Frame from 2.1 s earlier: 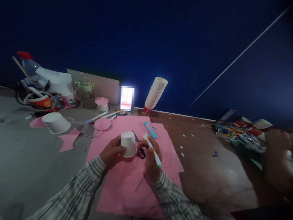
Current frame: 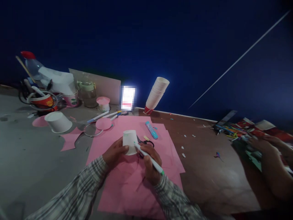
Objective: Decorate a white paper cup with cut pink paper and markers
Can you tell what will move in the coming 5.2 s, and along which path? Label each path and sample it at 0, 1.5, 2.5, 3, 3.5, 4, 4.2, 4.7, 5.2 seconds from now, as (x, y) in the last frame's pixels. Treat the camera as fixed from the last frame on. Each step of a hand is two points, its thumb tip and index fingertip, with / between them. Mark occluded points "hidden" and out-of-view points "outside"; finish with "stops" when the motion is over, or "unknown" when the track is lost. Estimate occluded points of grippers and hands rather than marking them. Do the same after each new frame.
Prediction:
white paper cup: (130, 142) (130, 140) (130, 141) (129, 142) (126, 140) (126, 138) (125, 135) (126, 136) (126, 139)
white marker with green end: (150, 159) (150, 161) (152, 155) (153, 154) (154, 153) (157, 148) (154, 147) (158, 142) (151, 138)
left hand: (130, 147)/(136, 139) (130, 145)/(134, 138) (131, 146)/(135, 139) (129, 147)/(135, 139) (124, 144)/(131, 138) (124, 139)/(130, 136) (123, 138)/(129, 134) (127, 142)/(123, 128) (126, 144)/(124, 130)
right hand: (147, 157)/(141, 148) (142, 155)/(138, 155) (147, 149)/(142, 147) unknown

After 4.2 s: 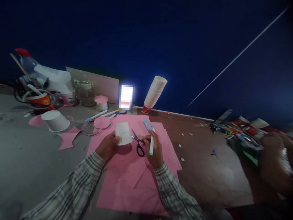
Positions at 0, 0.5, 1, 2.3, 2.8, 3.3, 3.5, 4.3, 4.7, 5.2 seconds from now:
white marker with green end: (152, 145) (155, 140) (149, 136) (156, 140) (152, 141) (149, 144) (149, 145) (154, 125) (137, 120) (125, 121)
pale yellow marker cap: hidden hidden hidden (138, 153) (137, 151) (136, 152) (136, 154) (149, 137) (139, 129) hidden
left hand: (121, 136)/(126, 132) (125, 140)/(121, 126) (124, 142)/(122, 128) (138, 154)/(141, 153) (139, 154)/(141, 155) (135, 153)/(139, 152) (135, 155)/(138, 154) (110, 134)/(109, 124) (129, 145)/(122, 128) (128, 147)/(122, 128)
right hand: (146, 140)/(148, 131) (149, 137)/(151, 128) (146, 135)/(146, 127) (151, 136)/(150, 146) (146, 137)/(144, 146) (143, 140)/(140, 151) (143, 143)/(138, 152) (147, 121)/(149, 131) (135, 123)/(138, 125) (139, 121)/(139, 124)

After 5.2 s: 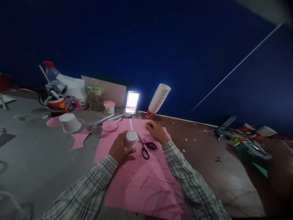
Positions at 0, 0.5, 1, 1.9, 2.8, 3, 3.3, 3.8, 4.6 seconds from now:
pink paper circle: (109, 125) (109, 125) (112, 125) (112, 120) (147, 139) (150, 142) (147, 140) (149, 144) (148, 145)
left hand: (135, 148)/(129, 130) (110, 132)/(110, 121) (108, 131)/(109, 122) (104, 121)/(106, 116) (139, 141)/(137, 132) (143, 143)/(143, 147) (144, 144)/(141, 152) (140, 141)/(142, 154) (146, 148)/(140, 155)
right hand: (146, 125)/(145, 127) (147, 131)/(146, 133) (149, 133)/(148, 135) (152, 132)/(151, 133) (147, 139)/(146, 142) (148, 138)/(147, 141) (147, 142)/(145, 137) (149, 138)/(150, 144) (149, 136)/(150, 143)

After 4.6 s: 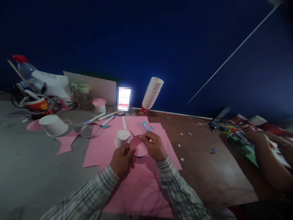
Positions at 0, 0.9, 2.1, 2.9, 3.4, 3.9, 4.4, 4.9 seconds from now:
pink paper circle: (138, 145) (136, 150) (138, 146) (138, 146) (139, 146) (142, 145) (145, 133) (138, 130)
left hand: (137, 148)/(132, 155) (137, 147)/(136, 154) (134, 147)/(137, 150) (135, 149)/(132, 154) (136, 147)/(132, 157) (139, 149)/(132, 159) (125, 139)/(114, 126) (127, 142)/(123, 131)
right hand: (141, 135)/(142, 142) (137, 139)/(139, 147) (145, 143)/(140, 144) (144, 143)/(140, 144) (152, 149)/(143, 135) (142, 145)/(139, 135) (148, 132)/(147, 128) (142, 129)/(141, 123)

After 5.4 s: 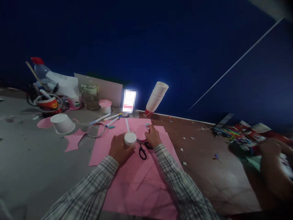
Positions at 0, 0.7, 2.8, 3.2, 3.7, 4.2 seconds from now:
white paper cup: (130, 140) (130, 140) (136, 144) stops
blue and clear glue tube: hidden (154, 129) (100, 129) (110, 132) (131, 167) (132, 171)
blue glue cap: (148, 125) (151, 124) (141, 182) (145, 165) (154, 147) (148, 150)
left hand: (133, 145)/(130, 135) (134, 145)/(131, 135) (102, 129)/(111, 128) (105, 123)/(114, 124) (136, 158)/(143, 166) (143, 163)/(144, 172)
right hand: (147, 132)/(145, 126) (157, 131)/(157, 127) (143, 178)/(134, 192) (151, 168)/(139, 167) (153, 144)/(150, 143) (147, 151)/(143, 148)

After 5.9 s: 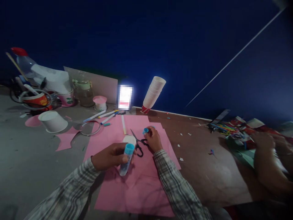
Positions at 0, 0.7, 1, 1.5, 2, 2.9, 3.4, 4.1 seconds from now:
white paper cup: (129, 141) (129, 141) (129, 141) (130, 146) (130, 148) (129, 147) stops
blue and clear glue tube: (127, 159) (133, 155) (157, 141) (151, 136) (151, 136) (149, 140) (148, 145) (148, 145)
left hand: (129, 159)/(136, 156) (134, 167)/(142, 153) (125, 154)/(123, 124) (130, 153)/(133, 139) (133, 150)/(133, 140) (133, 154)/(132, 139) (133, 154)/(126, 131) (133, 155)/(129, 135)
right hand: (146, 134)/(145, 130) (129, 171)/(135, 167) (154, 146)/(151, 136) (153, 137)/(149, 138) (152, 136)/(148, 140) (145, 140)/(144, 133) (141, 145)/(141, 139) (141, 146)/(141, 139)

